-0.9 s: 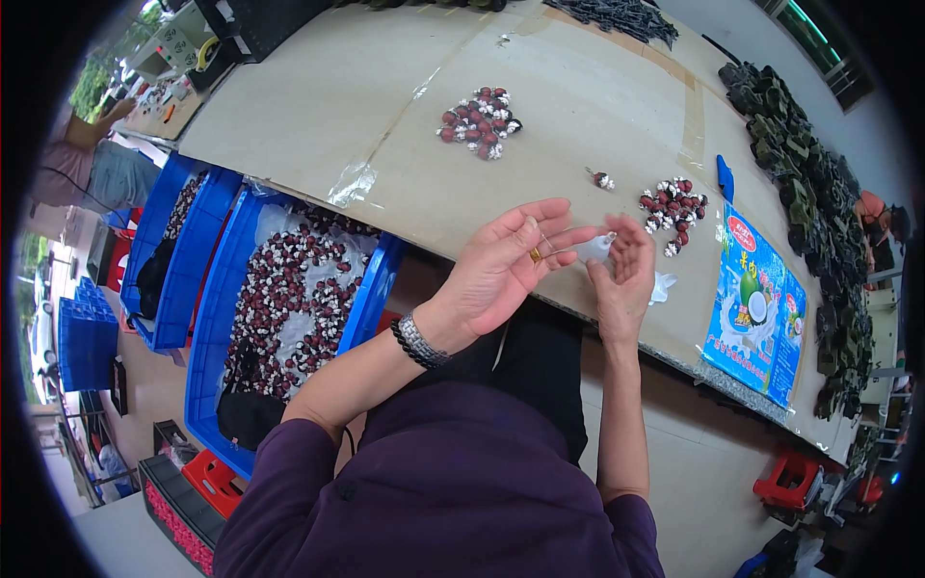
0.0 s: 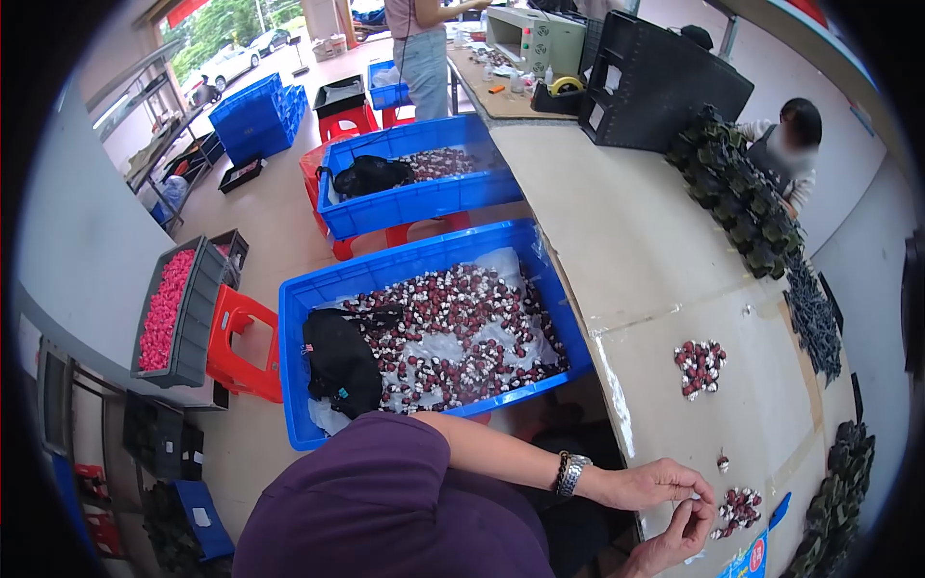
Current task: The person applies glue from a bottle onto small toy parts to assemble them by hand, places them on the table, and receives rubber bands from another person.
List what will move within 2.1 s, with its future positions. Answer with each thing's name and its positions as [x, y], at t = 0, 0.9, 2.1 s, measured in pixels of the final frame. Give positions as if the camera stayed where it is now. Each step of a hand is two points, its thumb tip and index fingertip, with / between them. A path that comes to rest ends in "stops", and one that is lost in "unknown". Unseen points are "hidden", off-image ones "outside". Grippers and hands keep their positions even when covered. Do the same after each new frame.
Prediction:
left hand: [694, 497]/[709, 500] [680, 498]/[672, 494] [675, 481]/[664, 479]
right hand: [687, 503]/[688, 507] [676, 505]/[680, 508] [669, 489]/[671, 496]

